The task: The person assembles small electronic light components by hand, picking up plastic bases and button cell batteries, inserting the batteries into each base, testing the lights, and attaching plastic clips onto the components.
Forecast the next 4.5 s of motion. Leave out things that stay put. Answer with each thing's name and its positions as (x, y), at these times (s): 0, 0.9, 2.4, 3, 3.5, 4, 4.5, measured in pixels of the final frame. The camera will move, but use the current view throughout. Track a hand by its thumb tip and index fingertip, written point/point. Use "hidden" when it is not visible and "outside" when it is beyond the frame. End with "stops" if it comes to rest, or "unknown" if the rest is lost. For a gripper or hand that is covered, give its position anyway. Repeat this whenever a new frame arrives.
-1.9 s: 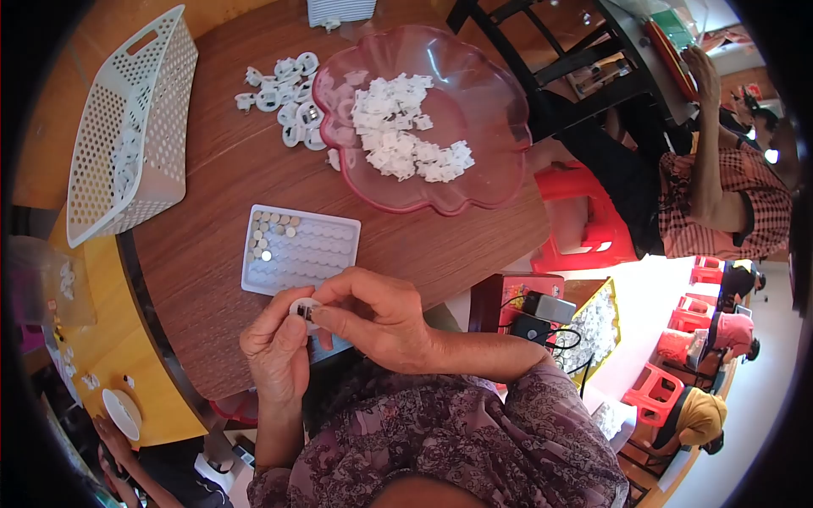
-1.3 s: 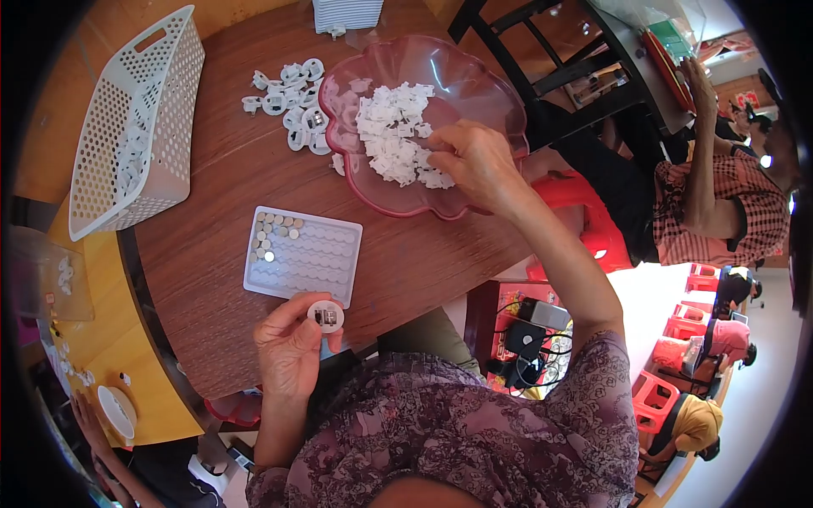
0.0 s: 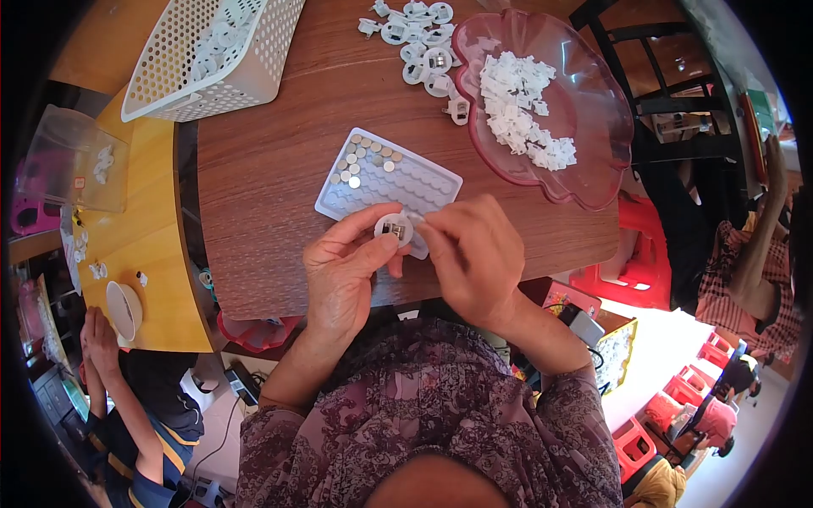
round white plastic light base: (394, 230) (399, 235) (410, 235) stops
small white plastic clip: (414, 218) (405, 230) (415, 236) stops
left hand: (389, 236)/(392, 207) (400, 240)/(400, 214) (388, 236)/(408, 216) stops
right hand: (432, 228)/(436, 216) (423, 238)/(419, 220) (435, 237)/(427, 223) (424, 235)/(428, 226) (420, 242)/(427, 232) (425, 236)/(430, 228) (424, 235)/(428, 226)

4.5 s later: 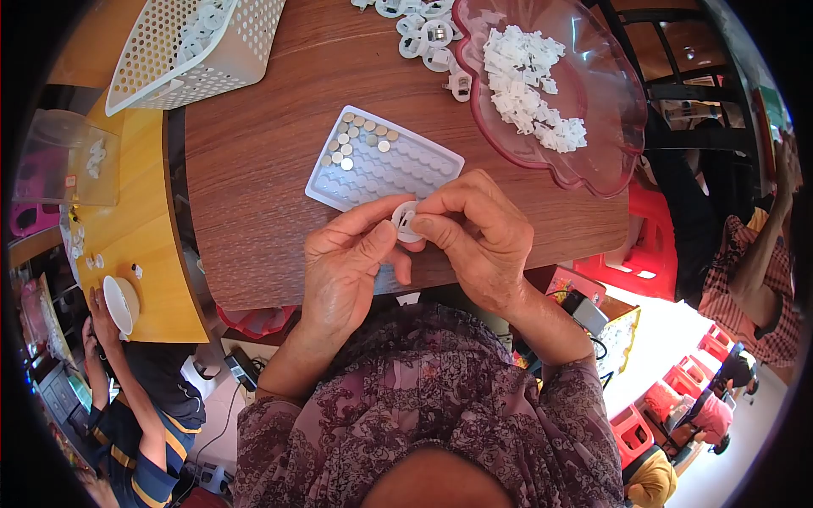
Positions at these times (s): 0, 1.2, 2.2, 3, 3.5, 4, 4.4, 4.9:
round white plastic light base: (408, 221) (399, 236) hidden hidden hidden hidden hidden hidden
round white plastic light base: (410, 46) (410, 46) (410, 46) (409, 127) (398, 202) (387, 252) (373, 265) (317, 237)
silver button cell battery: (347, 164) (347, 164) (347, 164) (347, 164) (347, 164) (347, 164) (347, 164) (356, 184)
left hand: (386, 221)/(406, 200) (392, 233)/(397, 212) (165, 7)/outside (410, 155)/(417, 94) (395, 236)/(393, 162) (349, 225)/(376, 221) (354, 250)/(375, 240) (285, 223)/(318, 214)
right hand: (421, 222)/(425, 212) (412, 238)/(417, 225) (505, 136)/(512, 117) (467, 191)/(468, 173) (423, 206)/(424, 202) (401, 239)/(407, 235) (385, 230)/(391, 227) (356, 180)/(356, 171)

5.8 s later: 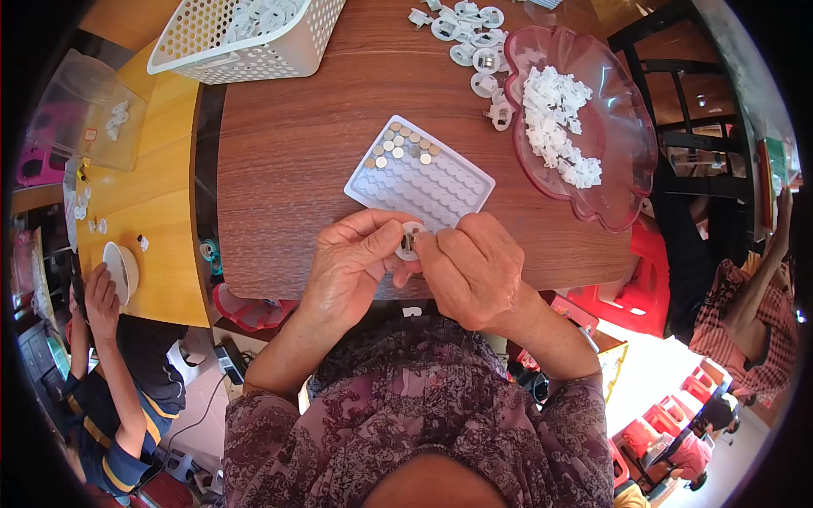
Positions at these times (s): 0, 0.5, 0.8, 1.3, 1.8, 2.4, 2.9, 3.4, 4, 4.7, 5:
round white plastic light base: (410, 241) (410, 250) (411, 252) (400, 236) (389, 229) (387, 228) (402, 228) (420, 240) (417, 245) (424, 242) (426, 241)
silver button cell battery: (413, 241) (414, 248) (415, 252) (402, 239) (393, 232) (393, 231) (406, 232) hidden hidden hidden hidden
silver button cell battery: (426, 159) (426, 159) (426, 159) (426, 159) hidden hidden (429, 207) (422, 239) stops
left hand: (390, 221)/(411, 222) (397, 234)/(413, 229) (401, 239)/(415, 231) (381, 223)/(399, 218) (370, 213)/(391, 212) (368, 211)/(389, 210) (377, 220)/(403, 209) (402, 235)/(420, 221) (405, 242)/(419, 225) (412, 245)/(424, 225) (413, 250)/(423, 223)
right hand: (429, 268)/(435, 247) (431, 273)/(439, 264) (428, 252)/(436, 244) (439, 196)/(446, 188) (435, 169)/(431, 155) (433, 170)/(431, 154) (442, 212)/(448, 205) (446, 266)/(441, 230) (453, 276)/(442, 241) (440, 251)/(430, 237) (436, 243)/(444, 237)

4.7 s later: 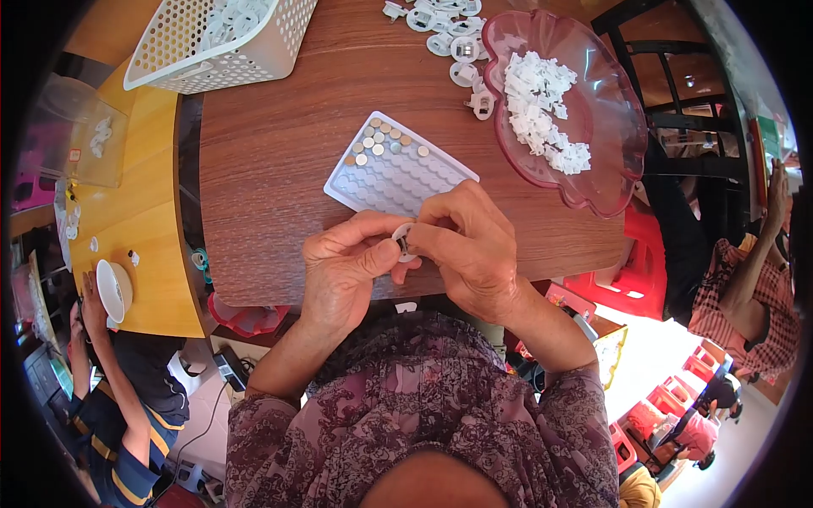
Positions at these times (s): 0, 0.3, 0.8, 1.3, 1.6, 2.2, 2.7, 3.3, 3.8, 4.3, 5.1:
round white plastic light base: (405, 241) (405, 241) (407, 240) (409, 225) (404, 224) (408, 219) (410, 232) (418, 229) (426, 230) (424, 225) (432, 230)
silver button cell battery: (406, 241) (407, 241) hidden hidden hidden (412, 218) (416, 230) (424, 227) (431, 228) (429, 223) (436, 230)
left hand: (394, 244)/(406, 222) (395, 249)/(406, 221) (401, 246)/(409, 219) (396, 235)/(402, 204) (394, 222)/(400, 196) (393, 221)/(408, 200) (395, 235)/(406, 208) (405, 229)/(418, 207) (412, 228)/(424, 209) (407, 222)/(422, 204) (412, 226)/(432, 209)
right hand: (425, 248)/(412, 235) (420, 240)/(427, 234) (414, 235)/(427, 228) (422, 221)/(434, 202) (414, 225)/(425, 209) (427, 220)/(433, 211) (569, 153)/(573, 137) (552, 121)/(555, 114) (572, 127)/(574, 127) (574, 122)/(576, 111) (488, 203)/(479, 174)

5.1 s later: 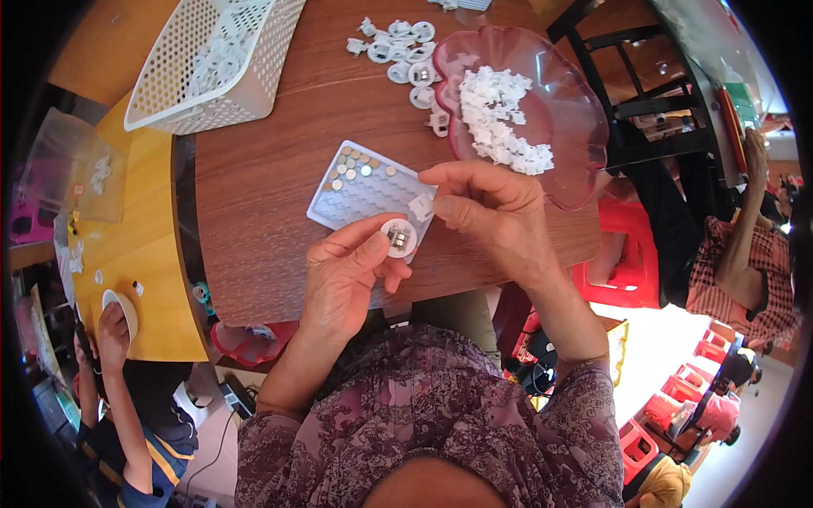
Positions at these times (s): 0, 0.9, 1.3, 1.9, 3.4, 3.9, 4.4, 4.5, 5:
round white plastic light base: (398, 237) (375, 226) (375, 225) (385, 235) (387, 238) (389, 238) (386, 240) (387, 240) (384, 251)
small white plastic clip: (422, 206) (392, 228) (399, 227) (393, 238) (391, 239) (391, 238) (389, 239) (388, 239) hidden
silver button cell battery: (400, 236) (379, 225) (378, 223) hidden hidden hidden hidden hidden hidden
left hand: (379, 234)/(397, 220) (354, 226)/(378, 209) (355, 224)/(375, 209) (367, 233)/(384, 217) unknown
right hand: (442, 206)/(430, 182) (402, 238)/(396, 219) (411, 230)/(407, 214) (408, 235)/(402, 214) (405, 244)/(404, 229) (402, 244)/(399, 231) (397, 243)/(398, 225) (393, 244)/(400, 225) (392, 255)/(401, 250)

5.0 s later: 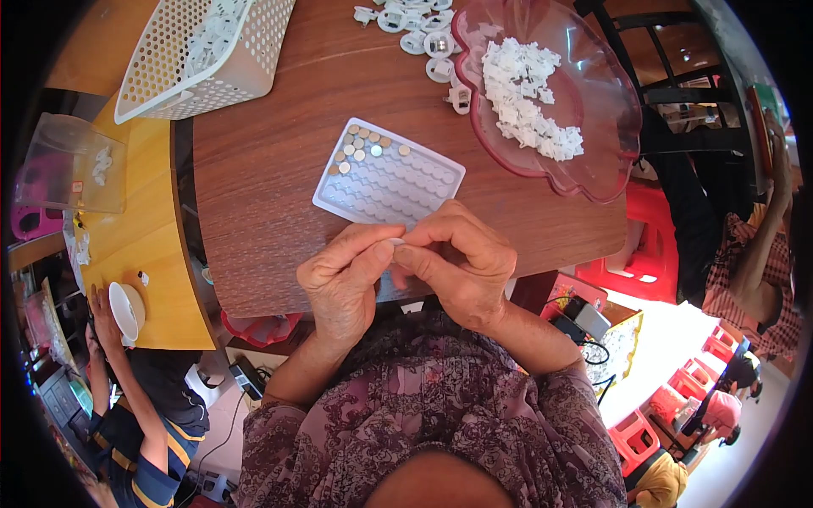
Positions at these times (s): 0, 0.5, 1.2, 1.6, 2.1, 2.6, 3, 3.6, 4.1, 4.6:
round white plastic light base: (395, 245) (276, 194) hidden hidden hidden hidden hidden hidden hidden hidden
round white plastic light base: (365, 15) (365, 15) (365, 15) (367, 15) (378, 171) (397, 216) (367, 245) (344, 231) (348, 235) (365, 242)
silver button cell battery: (404, 150) (404, 150) (404, 150) (404, 150) (404, 150) (404, 150) (404, 150) (398, 168) (393, 184) (371, 239)
left hand: (388, 248)/(393, 226) (262, 195)/(261, 156) (317, 12)/outside (354, 9)/(359, 17) (362, 171)/(368, 146) (380, 233)/(386, 200) (357, 262)/(364, 213) (317, 228)/(350, 207) (315, 226)/(352, 211) (337, 230)/(369, 219)
right hand: (404, 250)/(414, 245) (456, 219)/(462, 206) (491, 105)/(498, 94) (519, 138)/(524, 127) (432, 192)/(433, 170) (412, 215)/(413, 220) (387, 237)/(386, 245) (414, 171)/(408, 150) (407, 185)/(406, 179) (391, 244)/(381, 235)

